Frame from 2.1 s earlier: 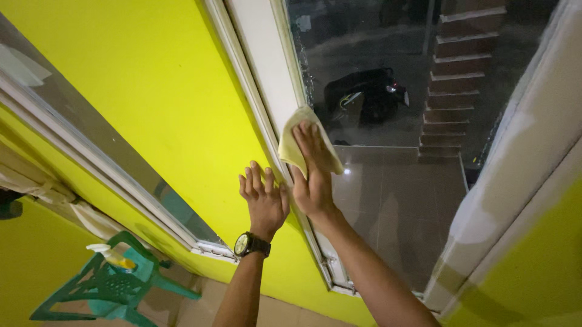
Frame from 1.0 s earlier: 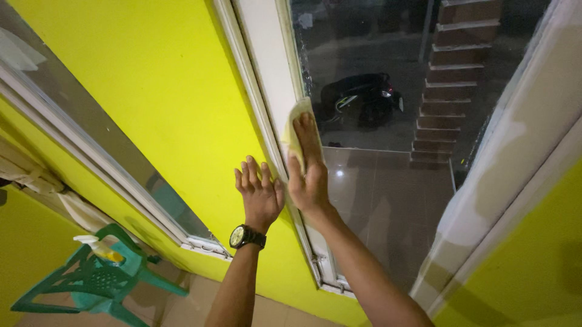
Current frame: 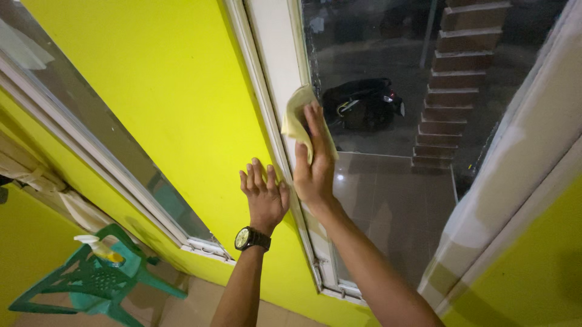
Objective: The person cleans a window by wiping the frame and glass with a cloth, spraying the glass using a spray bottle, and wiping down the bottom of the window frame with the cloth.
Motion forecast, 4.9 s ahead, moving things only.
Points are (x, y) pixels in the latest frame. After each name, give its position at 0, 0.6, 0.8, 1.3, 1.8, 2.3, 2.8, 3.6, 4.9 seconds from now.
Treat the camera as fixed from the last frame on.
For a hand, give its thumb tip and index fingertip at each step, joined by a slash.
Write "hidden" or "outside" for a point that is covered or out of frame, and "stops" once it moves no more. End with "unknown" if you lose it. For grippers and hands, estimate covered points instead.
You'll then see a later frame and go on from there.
pale yellow cloth: (305, 123) (313, 156) (317, 164) (308, 129) (317, 163) (317, 150) (319, 163) (333, 172) (312, 87)
left hand: (282, 182)/(269, 166) (282, 182)/(269, 167) (281, 183)/(270, 167) (282, 184)/(268, 168) (282, 183)/(269, 168) (281, 184)/(268, 168) (283, 183)/(270, 169) (284, 185)/(269, 167) (273, 110)/(248, 77)
right hand: (302, 140)/(311, 109) (309, 174)/(311, 145) (316, 179)/(316, 155) (305, 148)/(306, 117) (314, 176)/(313, 151) (316, 167)/(318, 140) (316, 176)/(317, 152) (332, 181)/(328, 170) (308, 108)/(311, 75)

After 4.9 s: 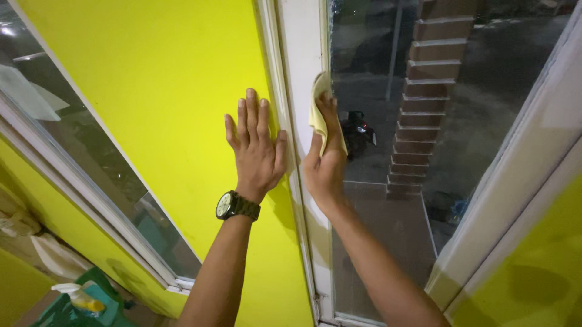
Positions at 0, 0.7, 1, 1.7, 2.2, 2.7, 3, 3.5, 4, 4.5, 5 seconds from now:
pale yellow cloth: (323, 111) (317, 110) (314, 78) (315, 96) (314, 84) (303, 49) (297, 69) (305, 78) (278, 60) (291, 114) (283, 86)
left hand: (281, 132)/(261, 101) (280, 132)/(266, 105) (281, 134)/(267, 106) (280, 133)/(269, 106) (282, 133)/(270, 108) (283, 134)/(272, 108) (282, 134)/(272, 108) (282, 132)/(271, 106) (279, 135)/(272, 108) (281, 135)/(273, 108) (277, 140)/(267, 106)
right hand: (319, 129)/(322, 100) (314, 129)/(314, 97) (316, 105)/(310, 66) (315, 116)/(312, 82) (315, 107)/(308, 67) (307, 72)/(293, 25) (299, 93)/(282, 50) (314, 106)/(303, 67) (280, 93)/(265, 44) (290, 137)/(278, 105) (287, 106)/(288, 85)

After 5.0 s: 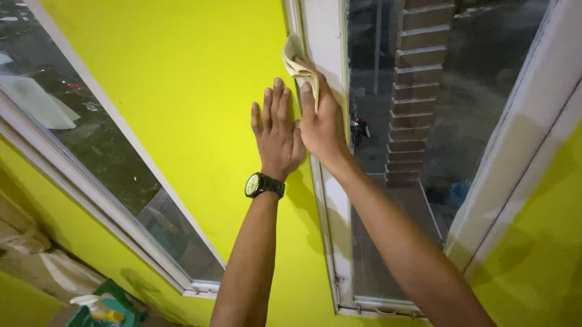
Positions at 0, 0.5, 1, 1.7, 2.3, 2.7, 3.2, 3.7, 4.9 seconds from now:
pale yellow cloth: (301, 69) (313, 98) (318, 116) (320, 132) (340, 132) (330, 103) (328, 132) (342, 157) (327, 159)
left hand: (294, 124)/(284, 91) (294, 132)/(288, 92) (302, 139)/(290, 98) (301, 187)/(292, 150) (295, 183)/(285, 148) (303, 170)/(292, 130) (310, 166)/(286, 132) (306, 165)/(285, 136) (302, 168)/(285, 140)
right hand: (306, 87)/(305, 68) (318, 110)/(317, 98) (323, 127)/(323, 118) (325, 142)/(322, 134) (339, 137)/(334, 129) (327, 113)/(327, 105) (328, 140)/(326, 134) (343, 163)/(334, 158) (328, 166)/(323, 158)

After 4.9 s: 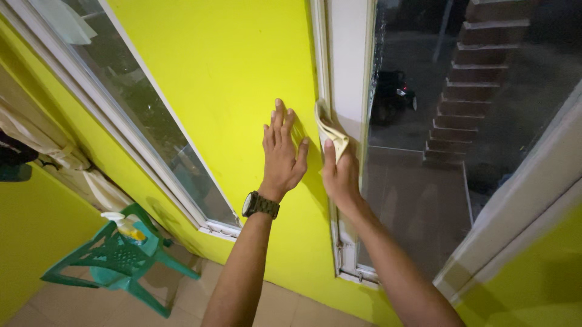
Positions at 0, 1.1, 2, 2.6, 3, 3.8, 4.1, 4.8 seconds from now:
pale yellow cloth: (331, 134) (327, 200) (177, 290) (147, 315) (125, 303) (115, 293) (117, 279) (122, 264)
left hand: (305, 141)/(290, 111) (289, 221)/(300, 219) (147, 316)/(156, 300) outside/(120, 321) (106, 320)/(105, 313) (90, 308)/(87, 301) (94, 292)/(89, 287) (106, 277)/(93, 275)
right hand: (330, 142)/(328, 133) (329, 193)/(323, 188) (195, 266)/(191, 261) (164, 286)/(161, 285) (136, 278)/(134, 276) (134, 273)/(137, 269) (139, 263)/(140, 257) (140, 253)/(140, 245)

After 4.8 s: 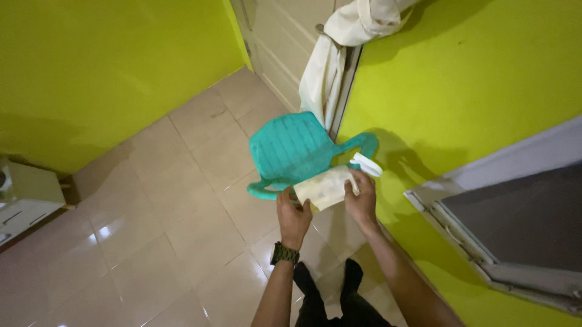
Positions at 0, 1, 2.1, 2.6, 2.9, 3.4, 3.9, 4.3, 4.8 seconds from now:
pale yellow cloth: (325, 187) (319, 181) (309, 179) (309, 179) (309, 179) (309, 179) hidden hidden hidden
yellow spray bottle with white trigger: (363, 169) (355, 168) (393, 201) (411, 228) (461, 279) outside outside outside outside
left hand: (308, 201)/(292, 187) (325, 195)/(322, 179) (352, 218)/(352, 198) (369, 214)/(365, 206) (404, 245)/(400, 232) outside outside outside outside
right hand: (347, 182)/(351, 170) (354, 170)/(365, 157) (392, 190)/(406, 178) (425, 219)/(440, 209) (473, 264)/(483, 257) outside outside outside outside

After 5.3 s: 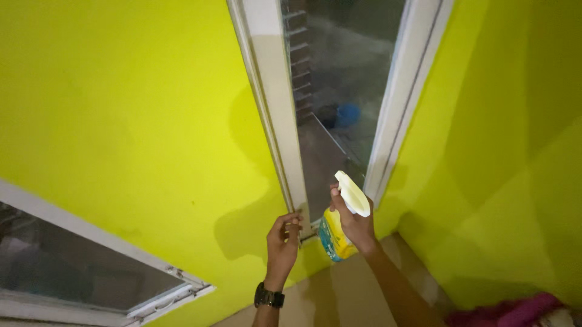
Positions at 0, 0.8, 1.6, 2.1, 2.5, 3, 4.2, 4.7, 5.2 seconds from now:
yellow spray bottle with white trigger: (340, 227) (341, 164) (342, 145) (328, 107) (326, 91) (325, 72) (387, 71) (399, 79) (416, 89)
left hand: (296, 222)/(299, 216) (290, 148)/(289, 141) (264, 106)/(243, 83) (236, 76)/(200, 51) (234, 76)/(202, 50) (233, 76)/(200, 53) (230, 79)/(200, 57) (229, 78)/(199, 56) (233, 79)/(208, 57)
right hand: (334, 193)/(333, 189) (329, 133)/(323, 130) (327, 112)/(318, 111) (317, 61)/(306, 57) (314, 39)/(306, 46) (312, 13)/(304, 21) (394, 13)/(384, 14) (412, 18)/(400, 26) (425, 31)/(417, 30)

